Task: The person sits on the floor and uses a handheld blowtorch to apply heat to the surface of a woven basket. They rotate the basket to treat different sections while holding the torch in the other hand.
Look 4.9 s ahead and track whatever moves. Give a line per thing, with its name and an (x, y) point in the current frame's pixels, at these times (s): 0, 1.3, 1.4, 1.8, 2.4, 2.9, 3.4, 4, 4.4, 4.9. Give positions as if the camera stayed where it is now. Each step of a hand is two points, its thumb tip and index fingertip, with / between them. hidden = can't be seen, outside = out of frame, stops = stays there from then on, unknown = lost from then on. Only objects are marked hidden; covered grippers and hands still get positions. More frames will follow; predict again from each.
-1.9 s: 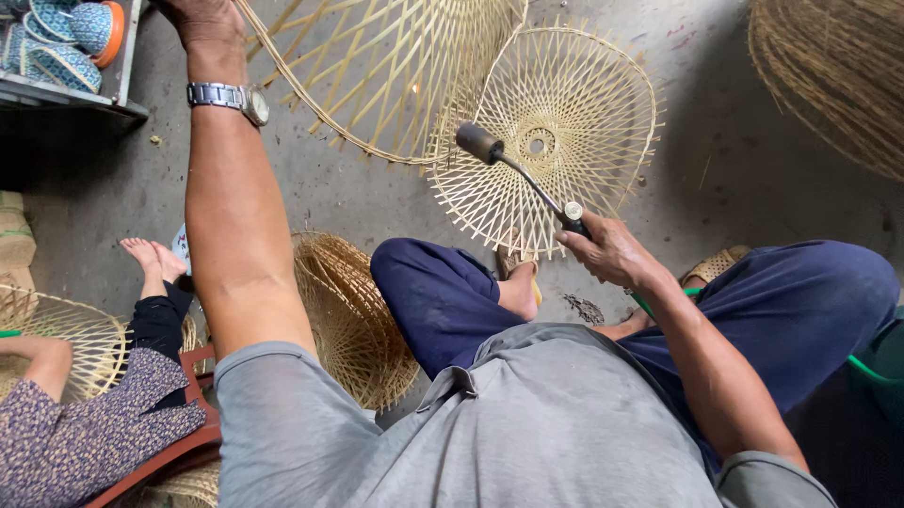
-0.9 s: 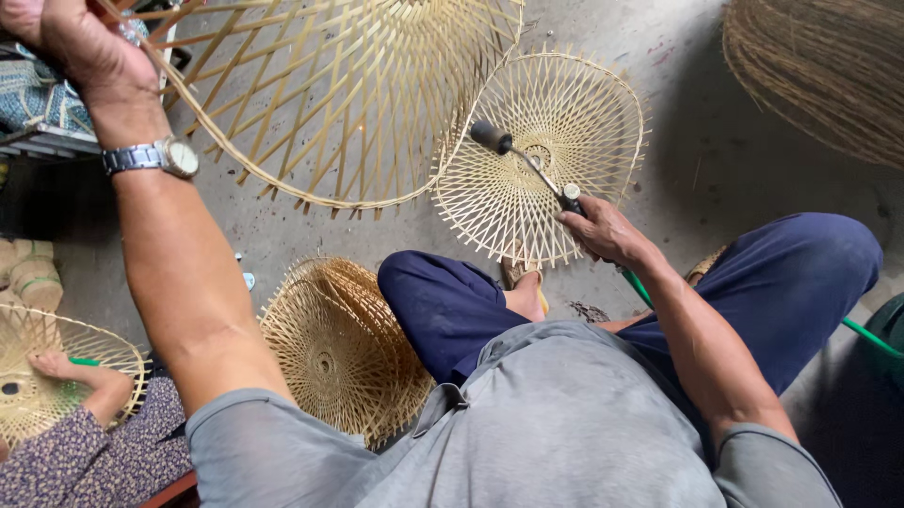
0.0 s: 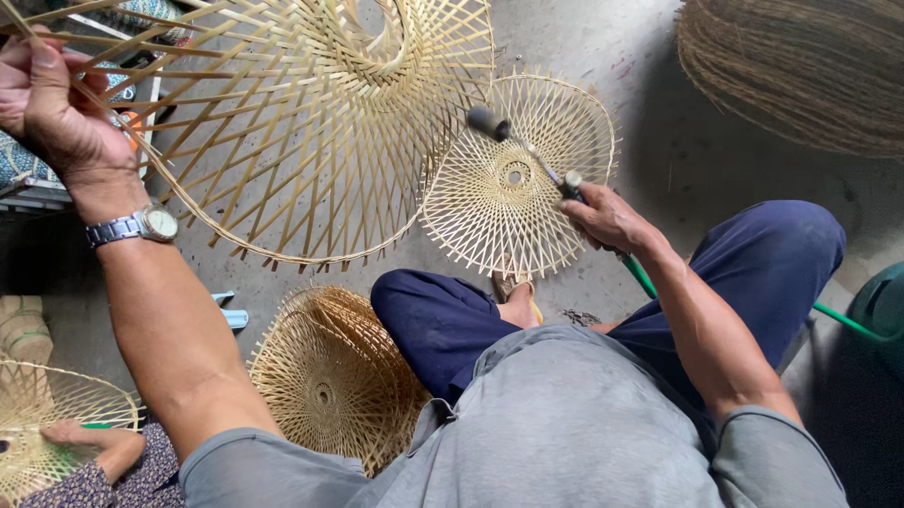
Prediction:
woven bamboo basket: (311, 92) (325, 112) (329, 110) (324, 110) (338, 124) (352, 117) (348, 125) (348, 130) (346, 129) (343, 134)
handheld gas blowtorch: (545, 167) (571, 147) (564, 147) (575, 136) (588, 123) (551, 159) (545, 142) (541, 116) (543, 72) (564, 125)
left hand: (44, 52)/(56, 55) (93, 77)/(95, 78) (100, 75)/(101, 79) (102, 71)/(106, 83) (137, 67)/(140, 76) (161, 58)/(162, 66) (158, 67)/(162, 79) (169, 73)/(172, 85) (168, 77)/(171, 85) (159, 90)/(161, 98)
right hand: (560, 207)/(575, 222) (586, 189)/(603, 206) (581, 198)/(596, 213) (581, 171)/(598, 189) (607, 176)/(619, 192) (579, 202)/(589, 215) (575, 183)/(591, 199) (574, 163)/(578, 173) (568, 127)/(584, 147) (585, 168)/(595, 182)

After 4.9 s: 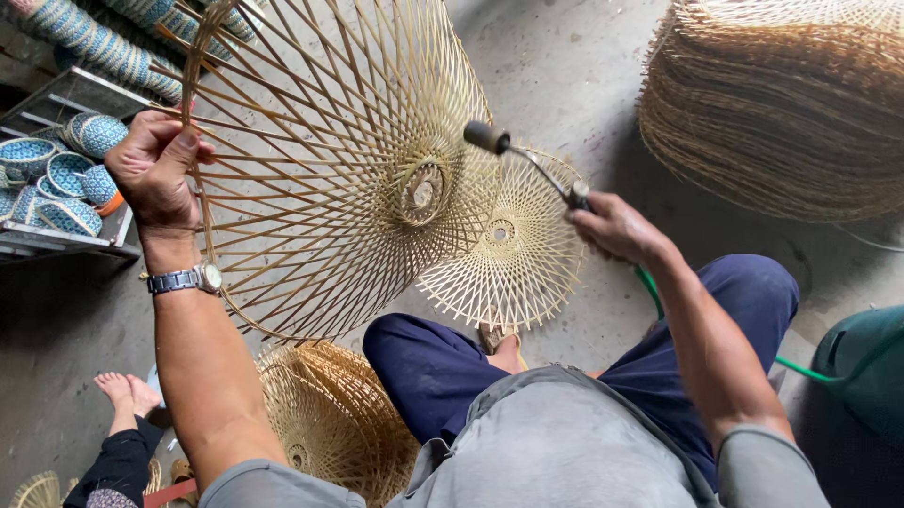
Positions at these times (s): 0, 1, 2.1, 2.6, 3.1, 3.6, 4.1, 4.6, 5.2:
woven bamboo basket: (353, 175) (381, 154) (419, 149) (382, 156) (373, 145) (364, 153) (363, 160) stops
handheld gas blowtorch: (549, 178) (500, 188) (524, 244) (521, 266) (526, 211) (527, 219) (526, 208) (520, 221) (516, 190)
left hand: (194, 126)/(193, 134) (249, 101)/(249, 106) (291, 109)/(298, 118) (226, 97)/(233, 110) (198, 100)/(206, 103) (197, 102)/(202, 110) (200, 107)/(202, 113) (208, 111)/(212, 121) (211, 117)/(214, 126)
right hand: (568, 215)/(576, 228) (535, 231)/(537, 239) (550, 292)/(555, 298) (548, 299)/(555, 304) (550, 265)/(556, 271) (550, 254)/(558, 263) (550, 256)/(561, 268) (545, 264)/(558, 275) (536, 240)/(551, 244)

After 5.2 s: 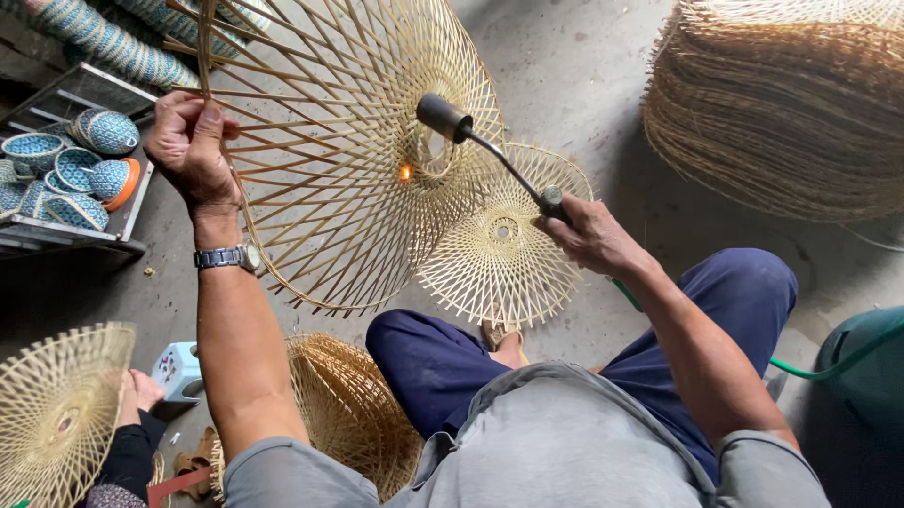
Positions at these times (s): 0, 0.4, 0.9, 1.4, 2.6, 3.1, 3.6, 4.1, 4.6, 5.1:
woven bamboo basket: (370, 145) (368, 147) (354, 142) (358, 143) (446, 236) (463, 283) (462, 276) (460, 276) (452, 263) (367, 244)
handheld gas blowtorch: (517, 175) (526, 160) (549, 192) (540, 172) (650, 170) (625, 177) (632, 161) (629, 155) (631, 138) (658, 131)
left hand: (213, 100)/(215, 110) (206, 105)/(206, 111) (175, 108)/(177, 112) (194, 113)/(199, 121) (413, 210)/(413, 201) (458, 322)/(408, 324) (475, 273)/(439, 298) (467, 279)/(434, 302) (435, 268)/(418, 268) (346, 339)/(324, 317)
right hand: (537, 224)/(552, 229) (550, 204)/(565, 211) (567, 233)/(578, 245) (556, 214)/(566, 226) (633, 216)/(637, 216) (613, 218)/(616, 214) (618, 211)/(621, 207) (614, 204)/(618, 201) (617, 183)/(621, 180) (640, 191)/(641, 188)

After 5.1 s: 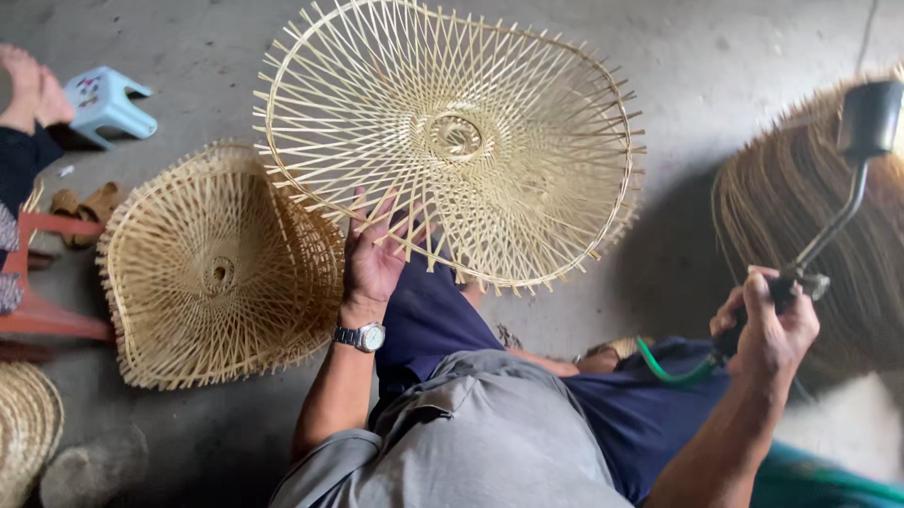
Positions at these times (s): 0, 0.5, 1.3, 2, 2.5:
woven bamboo basket: (451, 141) (269, 166) (174, 315) (174, 354) (199, 340)
handheld gas blowtorch: (825, 237) (731, 248) (732, 222) (686, 182) (689, 183)
left hand: (382, 225)/(359, 183) (198, 310)/(179, 265) (141, 449)/(130, 419) (130, 462)/(146, 451) (261, 372)/(227, 384)
right hand: (756, 277)/(755, 275) (709, 247)/(708, 253) (692, 216)/(698, 233) (654, 208)/(669, 227) (660, 209)/(675, 227)

